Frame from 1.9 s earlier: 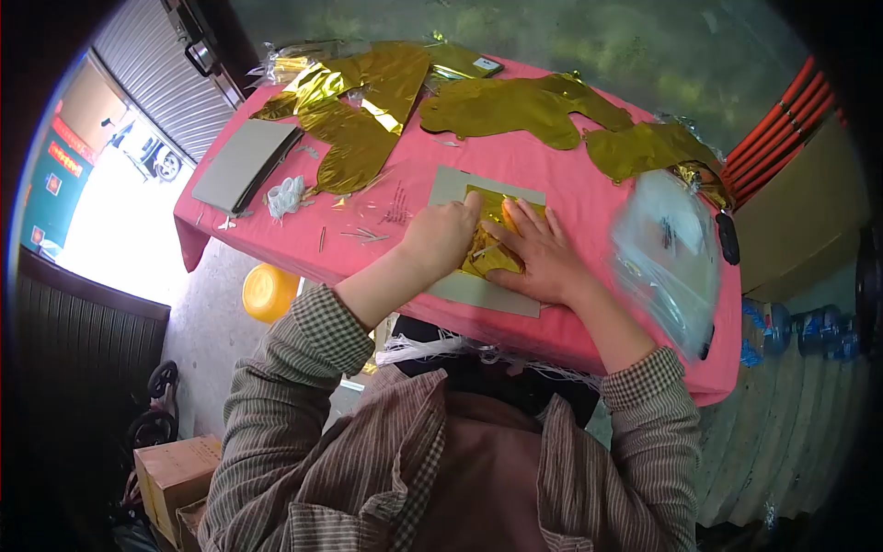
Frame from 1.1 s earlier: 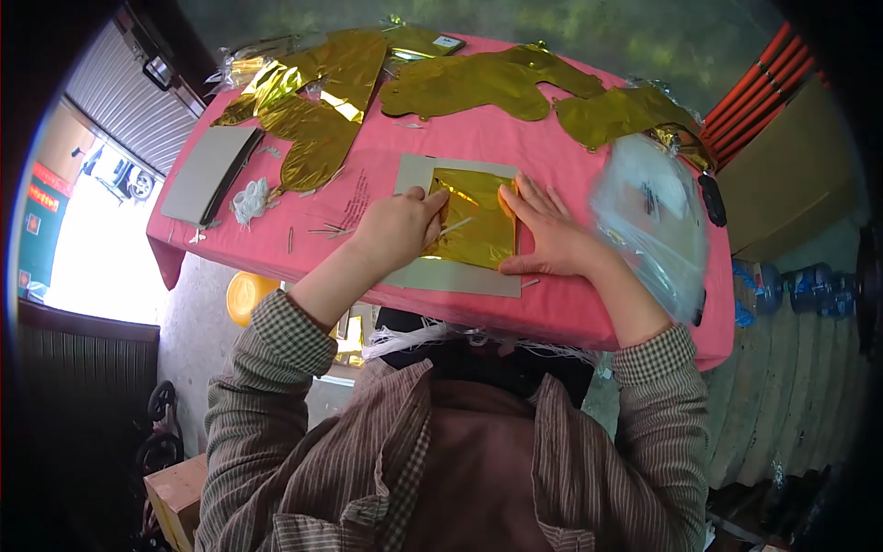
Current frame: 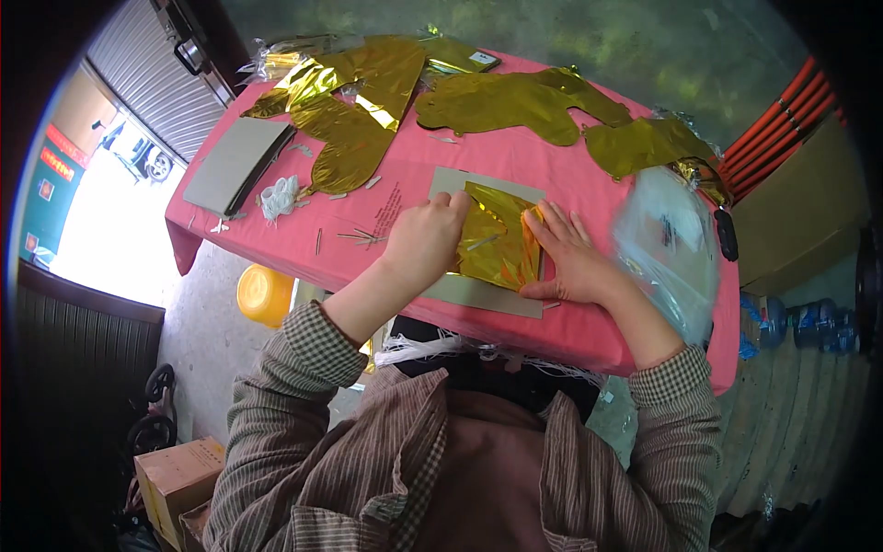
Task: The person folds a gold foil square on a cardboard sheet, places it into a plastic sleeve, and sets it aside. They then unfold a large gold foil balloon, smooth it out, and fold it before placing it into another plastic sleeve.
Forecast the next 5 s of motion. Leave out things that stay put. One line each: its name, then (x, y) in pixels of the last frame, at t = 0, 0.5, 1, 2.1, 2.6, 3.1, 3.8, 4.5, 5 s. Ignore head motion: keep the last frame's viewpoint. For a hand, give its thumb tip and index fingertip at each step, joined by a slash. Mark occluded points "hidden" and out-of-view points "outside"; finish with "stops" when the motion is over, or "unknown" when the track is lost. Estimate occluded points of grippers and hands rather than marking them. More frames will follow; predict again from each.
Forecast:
cardboard sheet with folded gold foil: (486, 240) (486, 242) (486, 242) (511, 238) stops
clear plastic sleeve with printed warning: (396, 221) (395, 222) (396, 220) (424, 210) (432, 206) (435, 204) (438, 212) stops
left hand: (454, 227)/(453, 206) (456, 231)/(466, 201) (451, 246)/(457, 205) (486, 202)/(472, 199) (494, 223)/(481, 211) (476, 225)/(469, 207) (487, 255)/(485, 209) (527, 271)/(520, 262) (478, 251)/(484, 209)
right hand: (524, 296)/(531, 212) (526, 298)/(532, 212) (481, 272)/(480, 205) unknown

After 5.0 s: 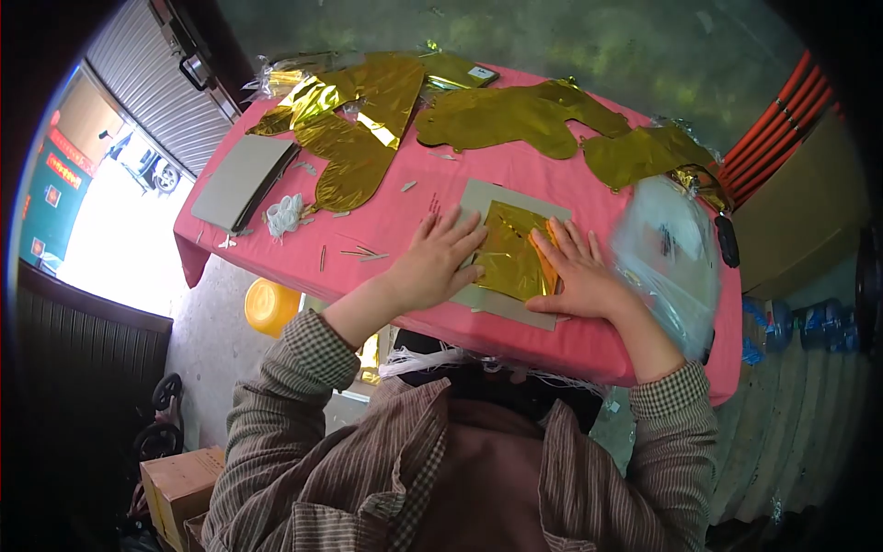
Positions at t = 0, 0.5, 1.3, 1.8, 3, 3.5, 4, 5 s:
cardboard sheet with folded gold foil: (509, 251) (508, 251) (515, 253) (513, 252) (458, 232) (483, 239) (486, 236) (484, 222)
clear plastic sleeve with printed warning: (437, 228) (443, 229) (451, 231) (456, 233) (448, 229) (484, 235) (486, 236) (484, 222)
left hand: (477, 267)/(481, 226) (496, 281)/(499, 230) unknown

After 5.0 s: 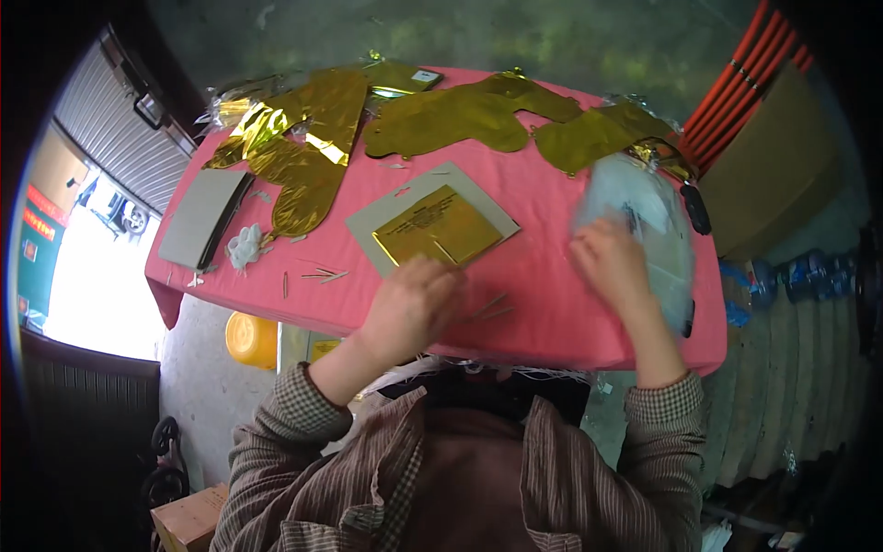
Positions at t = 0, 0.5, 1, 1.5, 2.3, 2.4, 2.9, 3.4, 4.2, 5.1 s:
cardboard sheet with folded gold foil: (433, 228) (442, 225) (437, 228) (433, 230) (430, 237) (432, 235) (432, 236) (433, 233) (425, 251) (424, 248)
clear plastic sleeve with printed warning: (433, 228) (442, 225) (437, 228) (433, 230) (430, 237) (432, 235) (432, 236) (433, 233) (425, 251) (424, 248)
left hand: (455, 304)/(460, 283) (470, 262)/(464, 253) (464, 253)/(458, 249) (464, 260)/(459, 255) (422, 259)/(431, 242) (428, 270)/(437, 249) (429, 274)/(438, 250) (429, 281)/(437, 250) (396, 287)/(388, 276) (419, 339)/(419, 306)
right hand: (579, 244)/(583, 240) (636, 225)/(639, 225) (533, 256)/(539, 253) (510, 244)/(520, 242) (476, 278)/(476, 268) (473, 283)/(474, 271) (463, 293)/(461, 284) (528, 304)/(535, 293) (578, 353)/(584, 339) (542, 334)/(544, 327)

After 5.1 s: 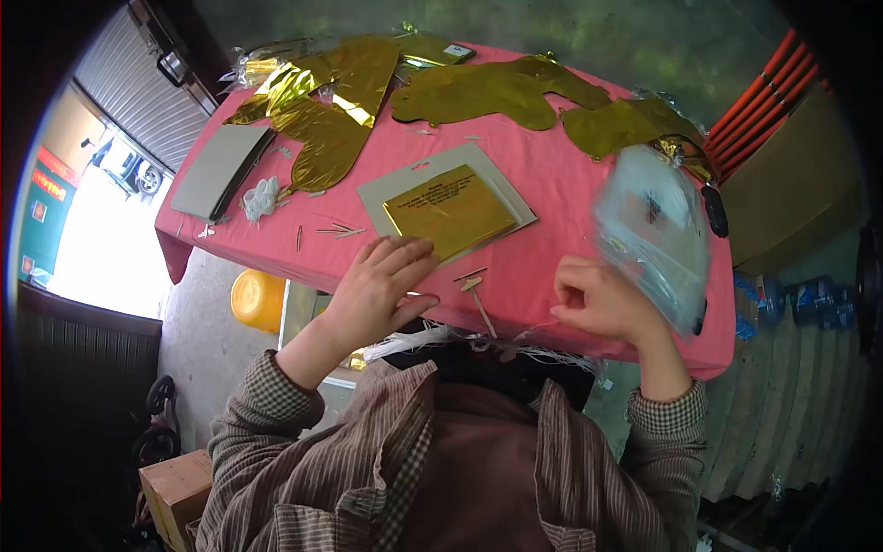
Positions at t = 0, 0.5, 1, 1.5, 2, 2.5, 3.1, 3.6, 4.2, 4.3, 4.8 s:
cardboard sheet with folded gold foil: (447, 208) (431, 224) (429, 224) (430, 223) (426, 222) (424, 222) (424, 224) (427, 225) stops
clear plastic sleeve with printed warning: (447, 208) (431, 224) (429, 224) (430, 223) (426, 222) (424, 222) (424, 224) (427, 225) stops
left hand: (433, 301)/(437, 266) (395, 291)/(395, 280) (386, 276)/(383, 272) (376, 276)/(371, 254) (422, 320)/(424, 270) (397, 282)/(392, 244) (401, 273)/(396, 267) (400, 286)/(401, 277) (399, 284)/(401, 276) (400, 279)/(398, 273) (395, 261)/(392, 245)
right hand: (558, 308)/(562, 301) (530, 279)/(516, 251) (510, 248)/(508, 227) (525, 239)/(526, 226) (473, 284)/(450, 259) (464, 278)/(449, 244) (455, 265)/(454, 254) (418, 260)/(414, 256) (425, 224)/(424, 220) (468, 197)/(472, 201) (521, 327)/(526, 314)

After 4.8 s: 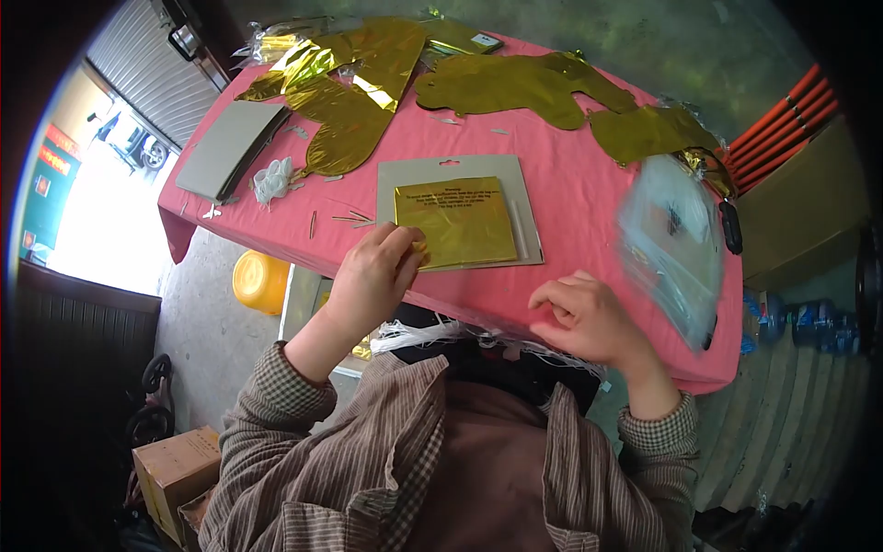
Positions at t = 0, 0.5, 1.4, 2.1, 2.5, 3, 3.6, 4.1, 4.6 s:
cardboard sheet with folded gold foil: (458, 217) (455, 216) (480, 210) (488, 188) (486, 173) (481, 137) (282, 243) (323, 338) (351, 326)
clear plastic sleeve with printed warning: (458, 217) (455, 216) (480, 210) (488, 188) (486, 173) (481, 137) (282, 243) (323, 338) (351, 326)
left hand: (417, 256)/(415, 240) (397, 253)/(387, 232) (414, 257)/(420, 248) (415, 191)/(421, 188) (420, 186)/(427, 177) (401, 222)/(417, 199) (246, 302)/(250, 287) (304, 349)/(307, 349) (348, 341)/(351, 340)
right hand: (543, 333)/(549, 321) (478, 320)/(482, 248) (571, 242)/(567, 227) (552, 229)/(547, 217) (547, 222)/(541, 202) (546, 214)/(546, 187) (364, 289)/(349, 260) (472, 233)/(460, 226) (468, 230)/(457, 224)

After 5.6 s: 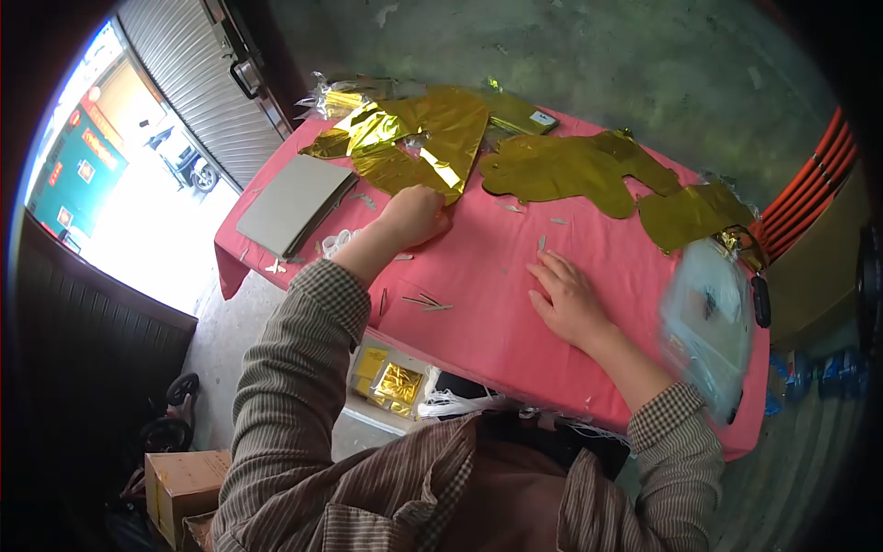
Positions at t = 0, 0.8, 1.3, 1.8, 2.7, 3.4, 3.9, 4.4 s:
gold foil letter A balloon: (421, 142) (413, 164) (380, 99) (306, 42) (567, 303) (559, 292) (553, 285) (560, 288)
gold foil letter balloon with rounded lobes: (573, 168) (573, 168) (573, 168) (573, 168) (573, 168) (574, 166) (563, 171) (571, 189)
left hand: (443, 218)/(435, 215) (418, 187)/(405, 187) (325, 37)/(326, 38) outside (500, 321)/(519, 288) (502, 187)/(504, 185) (531, 139)/(520, 132) (566, 147)/(571, 138)
right hand: (534, 292)/(533, 264) (437, 211)/(438, 177) (428, 229)/(430, 201) (438, 220)/(437, 195) (631, 275)/(642, 243) unknown

